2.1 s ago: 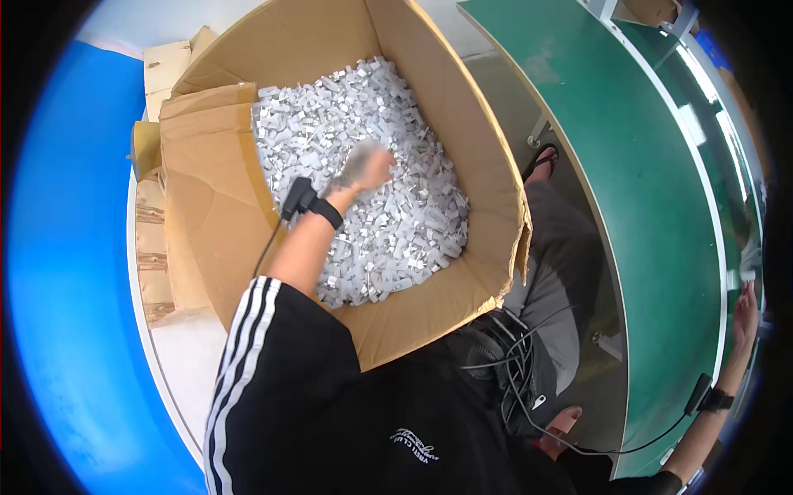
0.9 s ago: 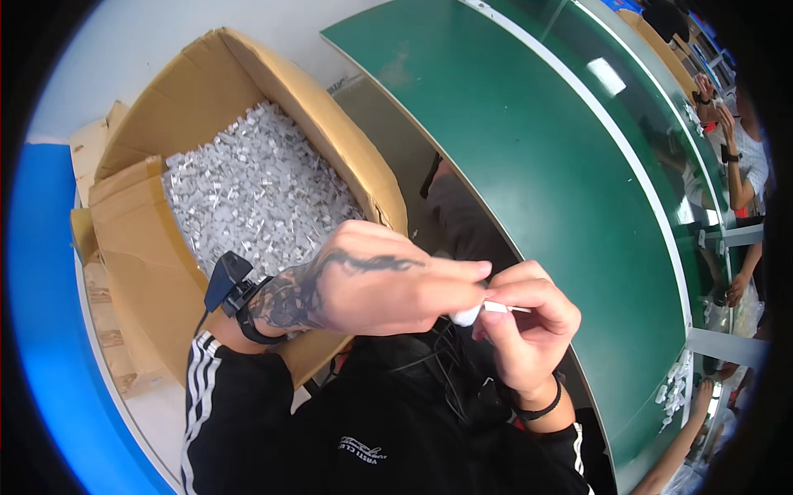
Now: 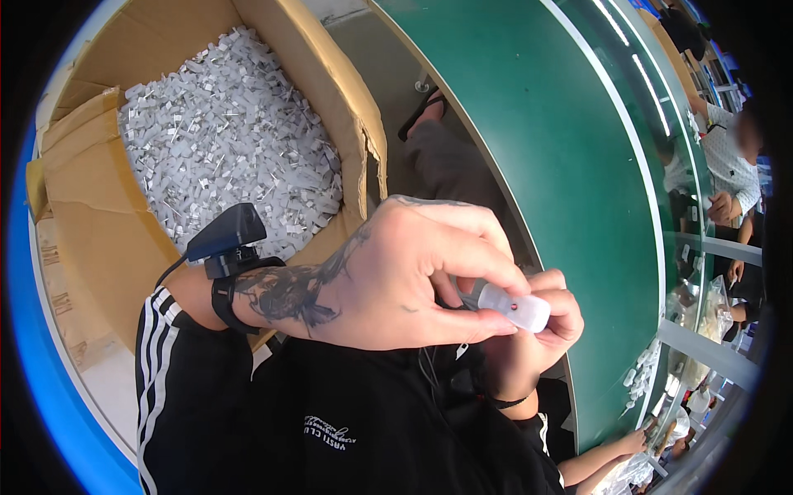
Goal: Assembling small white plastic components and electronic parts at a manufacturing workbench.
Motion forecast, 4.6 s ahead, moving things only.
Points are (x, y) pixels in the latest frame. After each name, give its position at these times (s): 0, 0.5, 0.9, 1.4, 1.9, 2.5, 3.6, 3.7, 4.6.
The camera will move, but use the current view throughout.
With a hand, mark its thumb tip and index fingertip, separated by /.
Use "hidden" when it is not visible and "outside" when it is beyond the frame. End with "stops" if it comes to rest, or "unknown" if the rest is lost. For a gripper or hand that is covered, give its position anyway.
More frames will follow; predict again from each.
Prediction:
small white plastic plug part: (515, 308) (504, 303) (655, 187) hidden hidden hidden hidden hidden hidden
small white plastic plug part: hidden hidden hidden hidden (265, 65) (486, 275) (511, 311) (515, 315) hidden
left hand: (493, 325)/(525, 292) (483, 320)/(509, 284) (228, 102)/(222, 97) (242, 138)/(229, 136) (254, 86)/(244, 78) (449, 288)/(465, 255) (483, 328)/(504, 293) (490, 323)/(514, 293) (477, 337)/(502, 314)
right hand: (504, 313)/(516, 300) (518, 318)/(527, 299) (670, 202)/(661, 192) (673, 232)/(675, 222) (456, 279)/(467, 214) (492, 280)/(493, 272) (513, 315)/(509, 304) (508, 313)/(511, 308) (504, 333)/(515, 323)

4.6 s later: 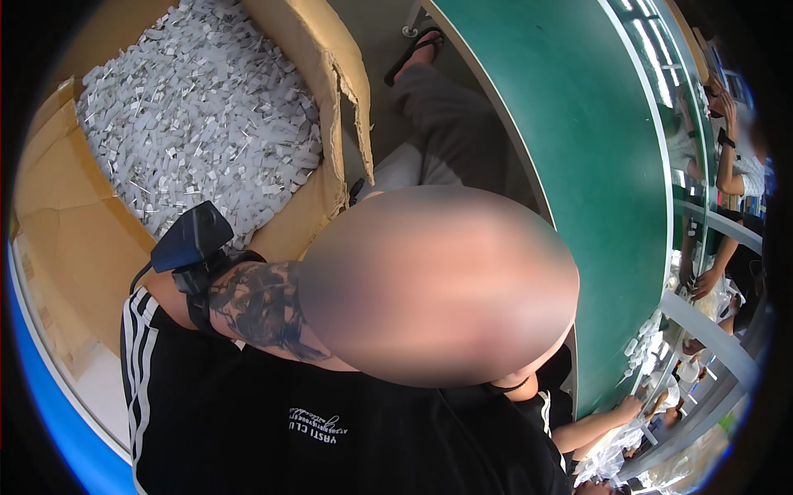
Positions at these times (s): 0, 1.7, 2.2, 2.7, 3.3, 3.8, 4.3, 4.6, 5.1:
small white plastic plug part: hidden hidden hidden (373, 212) (399, 203) (390, 223) (417, 240) (466, 271) (506, 256)
left hand: (485, 320)/(520, 296) (200, 104)/(189, 96) (189, 89)/(187, 91) (382, 274)/(417, 255) (448, 235)/(493, 162) (446, 240)/(481, 198) (448, 244)/(489, 214) (477, 299)/(525, 257) (467, 277)/(486, 258)
right hand: (518, 315)/(530, 300) (653, 320)/(664, 302) (639, 322)/(651, 300) (454, 244)/(473, 211) (502, 250)/(543, 246) (507, 279)/(536, 263) (479, 333)/(533, 245) (494, 300)/(523, 283) (507, 278)/(523, 272)

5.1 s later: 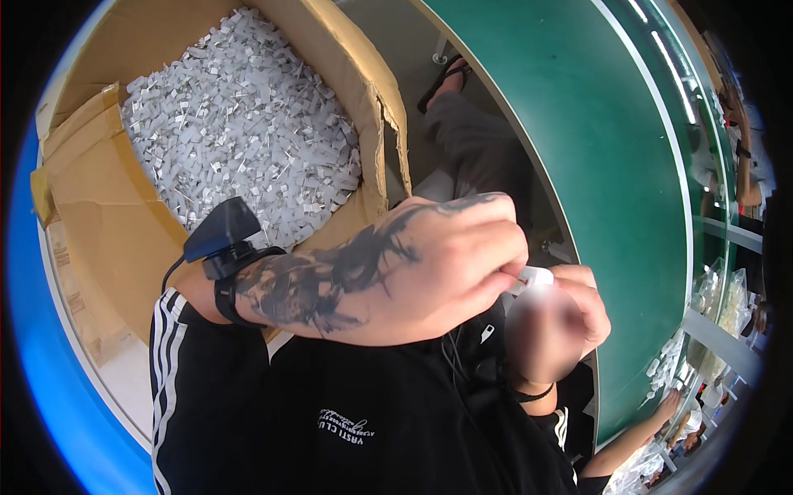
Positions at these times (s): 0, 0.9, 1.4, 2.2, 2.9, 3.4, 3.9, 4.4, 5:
small white plastic plug part: (533, 280) (562, 302) (578, 314) (683, 183) hidden hidden hidden hidden hidden
small white plastic plug part: hidden hidden hidden hidden (229, 86) (499, 281) (539, 285) (542, 300) (547, 323)
left hand: (491, 289)/(508, 270) (530, 323)/(565, 289) (503, 316)/(537, 276) (193, 139)/(182, 138) (220, 76)/(227, 76) (522, 256)/(553, 194) (510, 297)/(566, 241) (539, 325)/(563, 286) (532, 335)/(564, 304)
right hand: (528, 291)/(542, 284) (555, 320)/(556, 303) (565, 313)/(569, 298) (705, 216)/(705, 207) (626, 309)/(633, 271) (504, 272)/(511, 255) (529, 289)/(543, 283) (529, 310)/(546, 301) (531, 315)/(542, 304)

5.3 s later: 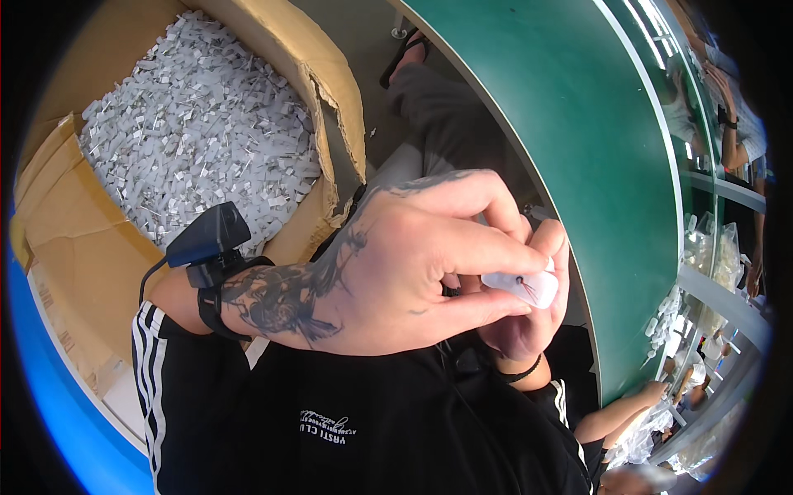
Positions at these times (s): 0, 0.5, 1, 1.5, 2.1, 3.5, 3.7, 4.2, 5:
small white plastic plug part: (525, 286) (550, 265) (673, 151) hidden hidden hidden hidden hidden hidden
small white plastic plug part: hidden hidden hidden (140, 33) (678, 324) (535, 296) (587, 255) (690, 150) (738, 250)
left hand: (508, 307)/(538, 266) (511, 283)/(536, 256) (188, 102)/(183, 93) (153, 71)/(169, 51) (440, 264)/(481, 232) (497, 308)/(539, 271) (460, 237)/(491, 192) (180, 92)/(171, 89) (162, 92)/(152, 93)
right hand: (535, 288)/(533, 262) (541, 267)/(542, 240) (680, 161)/(673, 154) (548, 217)/(567, 158) (483, 262)/(513, 234) (530, 293)/(537, 276) (588, 253)/(583, 255) (693, 159)/(689, 153) (604, 292)/(621, 269)

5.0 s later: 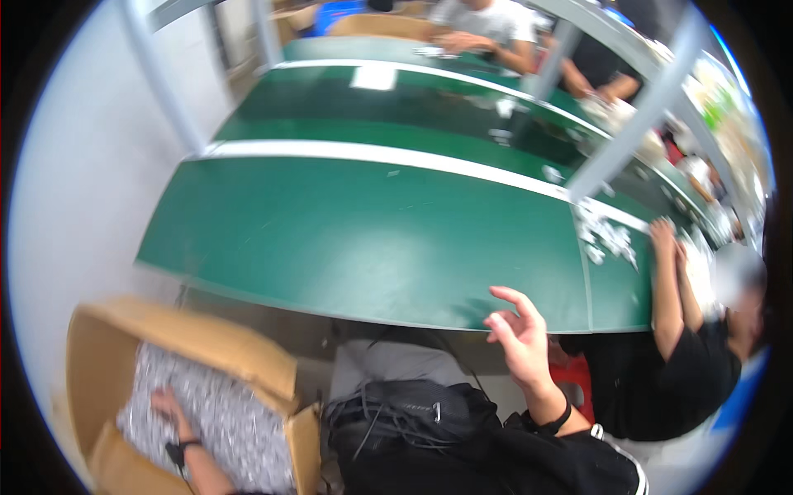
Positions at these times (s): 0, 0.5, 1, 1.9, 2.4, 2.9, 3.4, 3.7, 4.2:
small white plastic plug part: hidden (274, 424) (297, 399) hidden hidden hidden hidden hidden hidden
small white plastic plug part: hidden hidden hidden hidden (297, 321) (427, 283) (404, 331) (423, 266) (416, 290)
left hand: (170, 375)/(164, 378) (259, 440)/(243, 411) (297, 405)/(284, 388) unknown
right hand: (498, 319)/(499, 292) (333, 436)/(295, 385) (346, 406)/(323, 372) (453, 344)/(447, 330) (379, 353)/(373, 279) (439, 294)/(430, 284) (413, 326)/(398, 332) (435, 301)/(436, 283) (457, 315)/(446, 309)

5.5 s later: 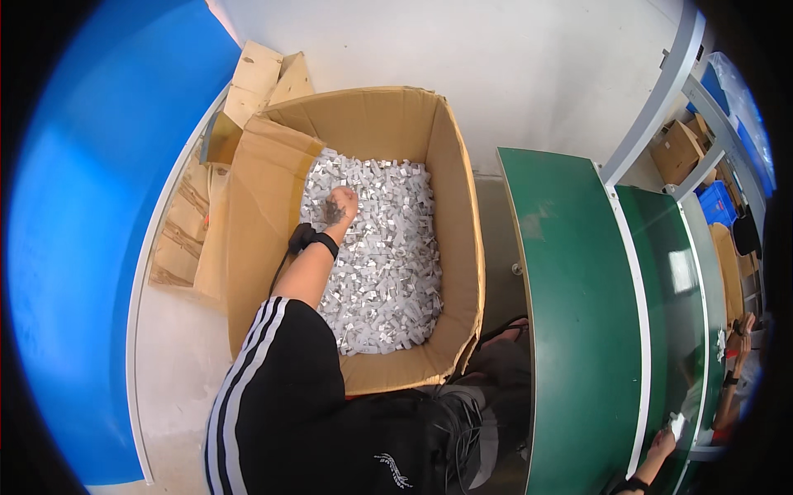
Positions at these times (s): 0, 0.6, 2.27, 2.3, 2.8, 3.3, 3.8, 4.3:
small white plastic plug part: (677, 424) (680, 449) hidden hidden hidden hidden hidden hidden
small white plastic plug part: hidden hidden (548, 473) (548, 473) (551, 446) (553, 451) (538, 463) (540, 485)
left hand: (353, 192)/(349, 192) (371, 165)/(365, 160) (533, 467)/(556, 457) (531, 469)/(554, 458) (534, 448)/(550, 440) (540, 448)/(558, 443) (528, 460)/(551, 452) (523, 471)/(544, 465)
right hand: (669, 424)/(668, 424) outside (542, 472)/(549, 468) (541, 474)/(548, 470) (552, 459)/(563, 457) (555, 456)/(561, 457) (530, 465)/(542, 465) (532, 480)/(535, 479)

